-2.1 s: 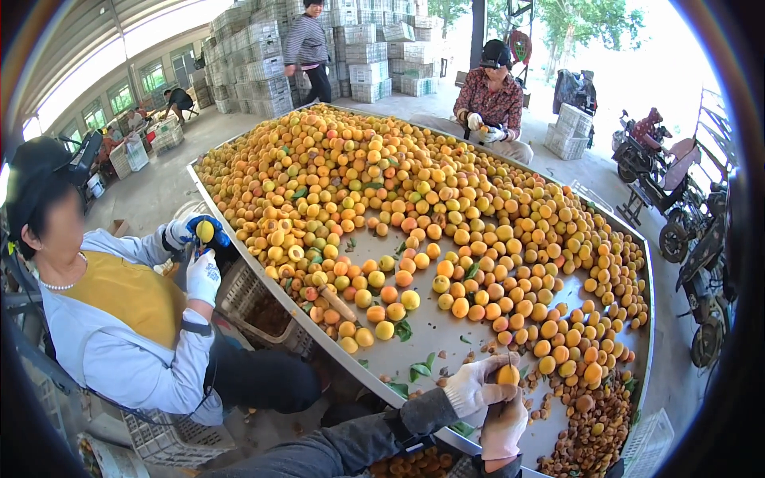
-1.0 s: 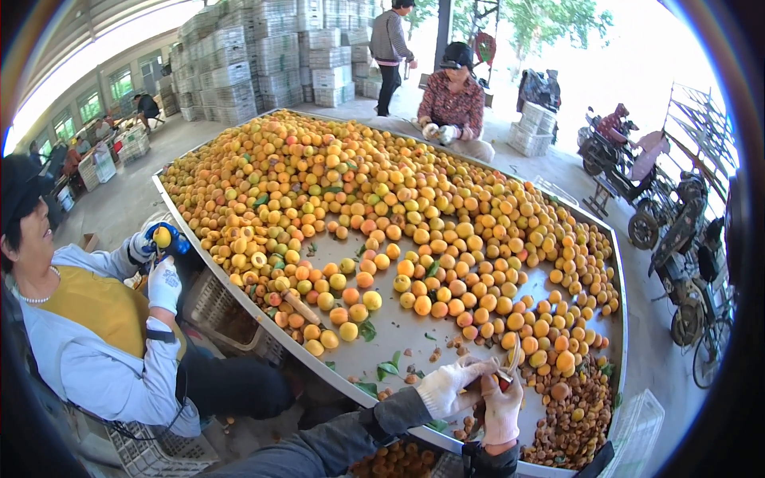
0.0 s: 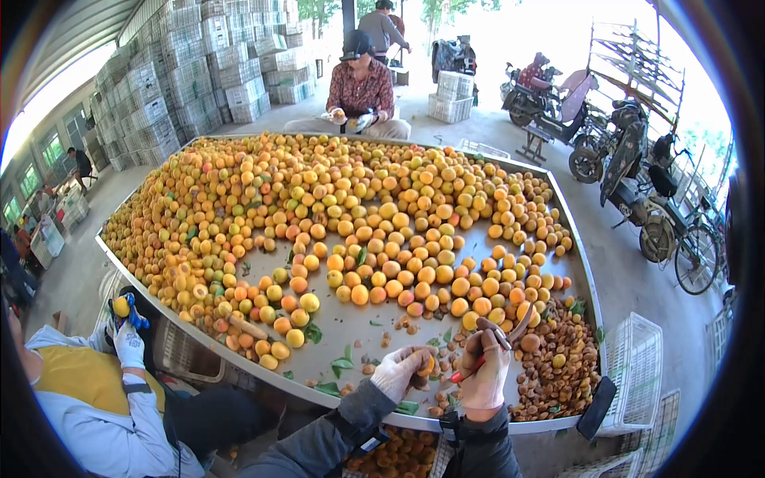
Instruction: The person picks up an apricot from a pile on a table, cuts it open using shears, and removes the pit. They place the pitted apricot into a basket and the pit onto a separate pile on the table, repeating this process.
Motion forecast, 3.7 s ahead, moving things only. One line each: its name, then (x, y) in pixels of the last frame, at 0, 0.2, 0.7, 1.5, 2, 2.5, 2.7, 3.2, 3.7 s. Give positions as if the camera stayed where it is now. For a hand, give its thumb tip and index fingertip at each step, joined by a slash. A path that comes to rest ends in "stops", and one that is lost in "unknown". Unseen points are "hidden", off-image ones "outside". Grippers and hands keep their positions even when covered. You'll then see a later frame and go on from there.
red-handled curved cutting tool: (497, 341) (501, 344) (508, 342) (496, 346) (496, 348) (506, 345) (474, 341) (455, 347) (405, 365)
orange apricot: (424, 364) (432, 374) (431, 369) (426, 374) (435, 369) (428, 363) (409, 346) (397, 350) (397, 351)
left hand: (421, 352)/(432, 351) (431, 363)/(442, 361) (420, 346)/(443, 357) (418, 350)/(438, 357) (427, 348)/(443, 348) (425, 348)/(435, 348) (401, 334)/(412, 328) (388, 338)/(404, 335) (383, 340)/(402, 339)
right hand: (488, 333)/(482, 324) (490, 334)/(483, 324) (499, 330)/(493, 316) (492, 333)/(489, 321) (488, 335)/(488, 321) (500, 328)/(498, 316) (452, 342)/(454, 327) (446, 348)/(452, 338) (406, 367)/(404, 356)

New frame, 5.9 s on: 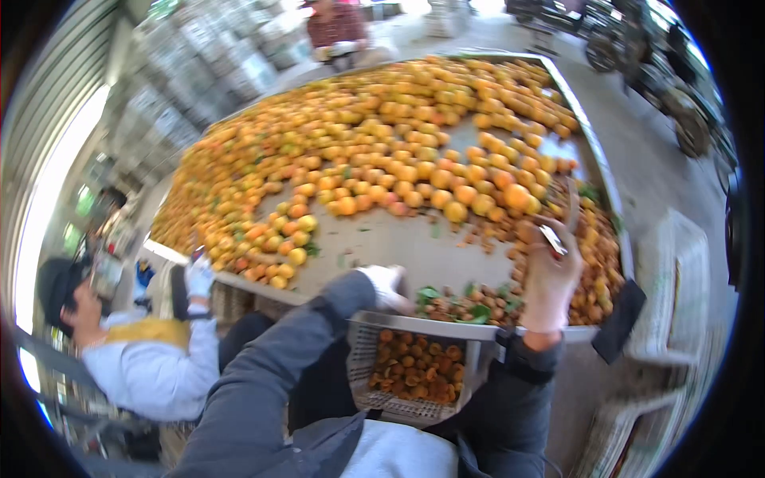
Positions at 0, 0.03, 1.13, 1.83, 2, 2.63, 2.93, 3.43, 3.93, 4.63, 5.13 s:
red-handled curved cutting tool: (556, 239) (560, 241) (504, 223) (441, 236) (431, 239) (391, 256) (420, 244) (437, 258) (419, 263) (401, 264) (397, 261)
red-blushed apricot: (398, 209) (398, 209) (399, 196) (387, 232) (388, 233) (368, 231) (376, 233) (390, 236) (381, 239) (385, 246) (381, 240)
bunch of leaves and pits: (460, 306) (466, 307) (483, 286) stops
left hand: (415, 300)/(409, 274) (414, 309)/(407, 285) (397, 199)/(400, 197) (380, 239)/(391, 213) (373, 237)/(390, 217) (357, 233)/(373, 222) (396, 231)/(408, 214) (392, 251)/(389, 222) (386, 252)/(378, 222) (381, 253)/(384, 226) (370, 239)/(377, 222)
right hand: (537, 234)/(539, 222) (538, 233)/(540, 222) (486, 219)/(484, 207) (426, 239)/(424, 232) (417, 245)/(418, 238) (391, 263)/(387, 256) (406, 256)/(411, 248) (427, 255)/(421, 248) (405, 254)/(404, 248) (396, 268)/(396, 256) (394, 268)/(395, 258)

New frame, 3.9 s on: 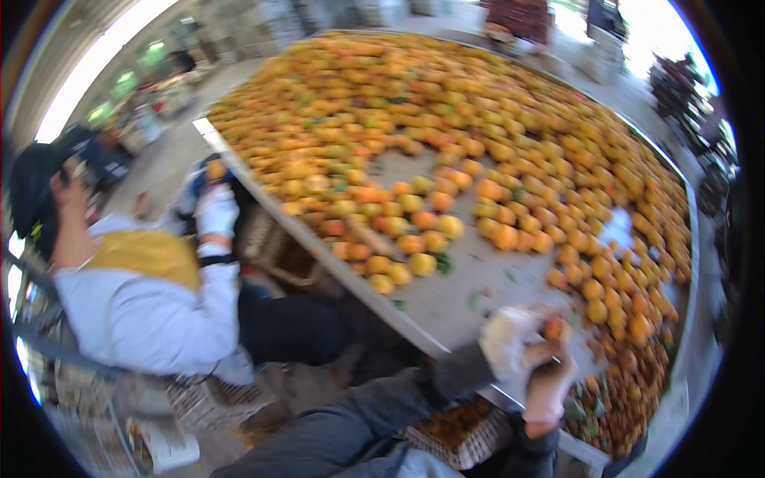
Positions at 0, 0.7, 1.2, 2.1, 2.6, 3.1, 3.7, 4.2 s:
red-handled curved cutting tool: (555, 356) (542, 350) (539, 344) (563, 350) (546, 348) (544, 345) (578, 348) (597, 380)
red-blushed apricot: (555, 329) (557, 334) (554, 324) (556, 318) (557, 327) (554, 334) (564, 349) (559, 331)
left hand: (558, 350)/(561, 308) (551, 348)/(555, 307) (545, 322)/(550, 298) (543, 328)/(554, 299) (545, 339)/(553, 301) (547, 350)/(553, 307) (542, 356)/(568, 326) (547, 325)/(562, 311)
right hand: (549, 341)/(543, 327) (534, 351)/(541, 340) (532, 350)/(538, 339) (554, 349)/(552, 338) (540, 358)/(544, 344) (524, 354)/(523, 350) (554, 350)/(566, 334) (587, 376)/(565, 369)

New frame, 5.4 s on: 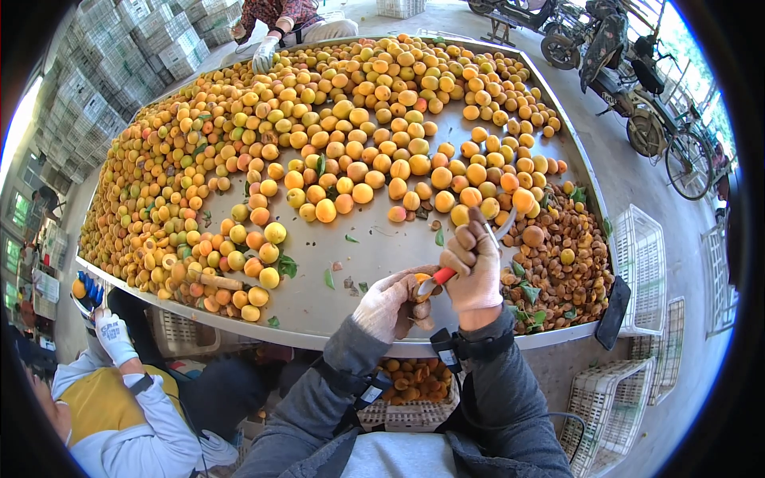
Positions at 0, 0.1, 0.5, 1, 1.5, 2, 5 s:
red-handled curved cutting tool: (480, 247) (487, 240) (417, 269) (428, 271) (494, 244) (482, 252) (463, 284)
red-blushed apricot: (422, 284) (414, 274) (397, 263) (395, 278) hidden hidden hidden
yellow-orange apricot: (325, 212) (325, 212) (325, 212) (325, 212) (325, 212) (338, 214) (437, 301)
left hand: (414, 281)/(434, 270) (405, 275)/(421, 261) (387, 264)/(397, 250) (386, 270)/(403, 261) (388, 291)/(393, 264) (345, 224)/(337, 208) (434, 311)/(431, 270)
right hand: (475, 222)/(468, 208) (481, 220)/(473, 205) (412, 276)/(418, 260) (411, 277)/(413, 273) (467, 250)/(469, 246) (465, 255)/(467, 252) (440, 293)/(436, 285)

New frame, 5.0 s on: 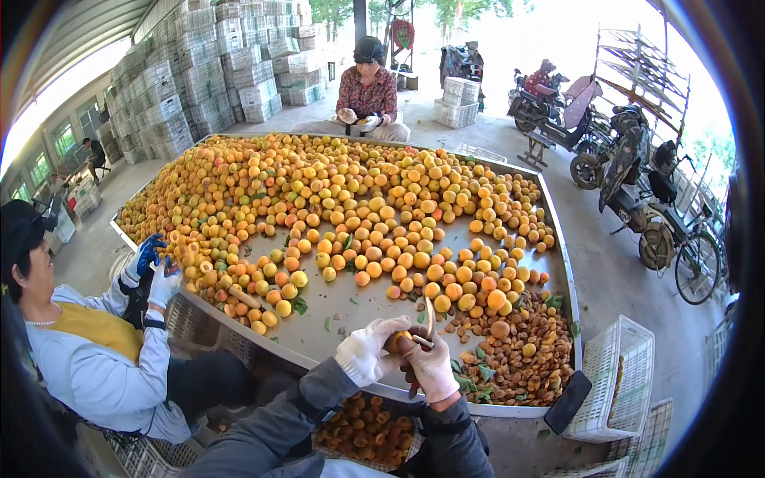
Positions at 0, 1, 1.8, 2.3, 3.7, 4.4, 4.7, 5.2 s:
red-handled curved cutting tool: (423, 337) (420, 337) (466, 321) (442, 334) (424, 325) (465, 333) (462, 332) (442, 335)
yellow-orange apricot: (400, 343) (352, 310) (373, 340) (393, 355) (356, 316) (400, 354) hidden hidden
left hand: (398, 353)/(402, 320) (341, 308)/(355, 303) (362, 327)/(380, 327) (379, 335)/(400, 342) (340, 305)/(352, 310) (404, 363)/(403, 350) (383, 347)/(382, 326) (363, 288)/(354, 268)
right hand: (403, 337)/(404, 335) (399, 345)/(401, 334) (457, 309)/(456, 296) (426, 318)/(426, 306) (413, 326)/(418, 315) (451, 328)/(453, 320) (448, 328)/(451, 322) (430, 333)/(437, 324)

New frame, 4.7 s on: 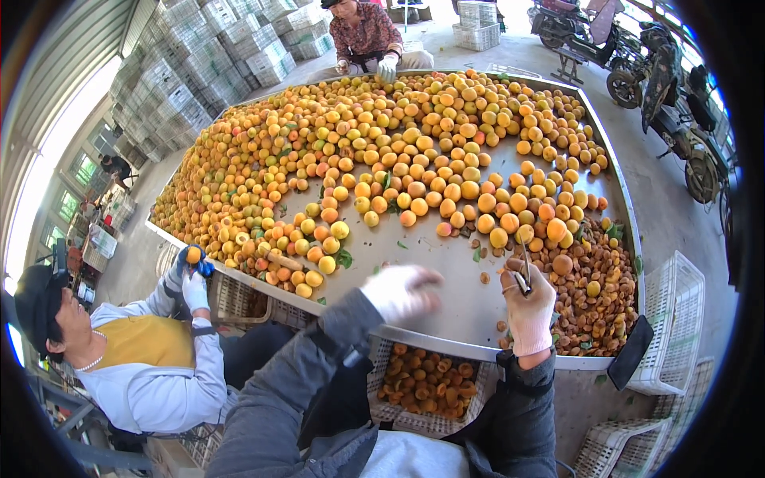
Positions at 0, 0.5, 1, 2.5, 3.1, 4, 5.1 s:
red-handled curved cutting tool: (524, 278) (501, 284) (474, 284) (462, 304) (431, 299) (490, 292) (507, 280)
orange apricot: (408, 219) (408, 224) (444, 262) (457, 281) (432, 271) (472, 285) hidden
left hand: (437, 303)/(434, 277) (410, 234)/(397, 213) (439, 272)/(447, 245) (469, 295)/(458, 256) (444, 287)/(430, 250) (463, 292)/(480, 263) (482, 285)/(481, 262)
right hand: (508, 275)/(510, 267) (489, 283)/(495, 271) (459, 287)/(459, 277) (452, 304)/(449, 294) (430, 295)/(429, 291) (472, 281)/(468, 268) (486, 268)/(480, 270)

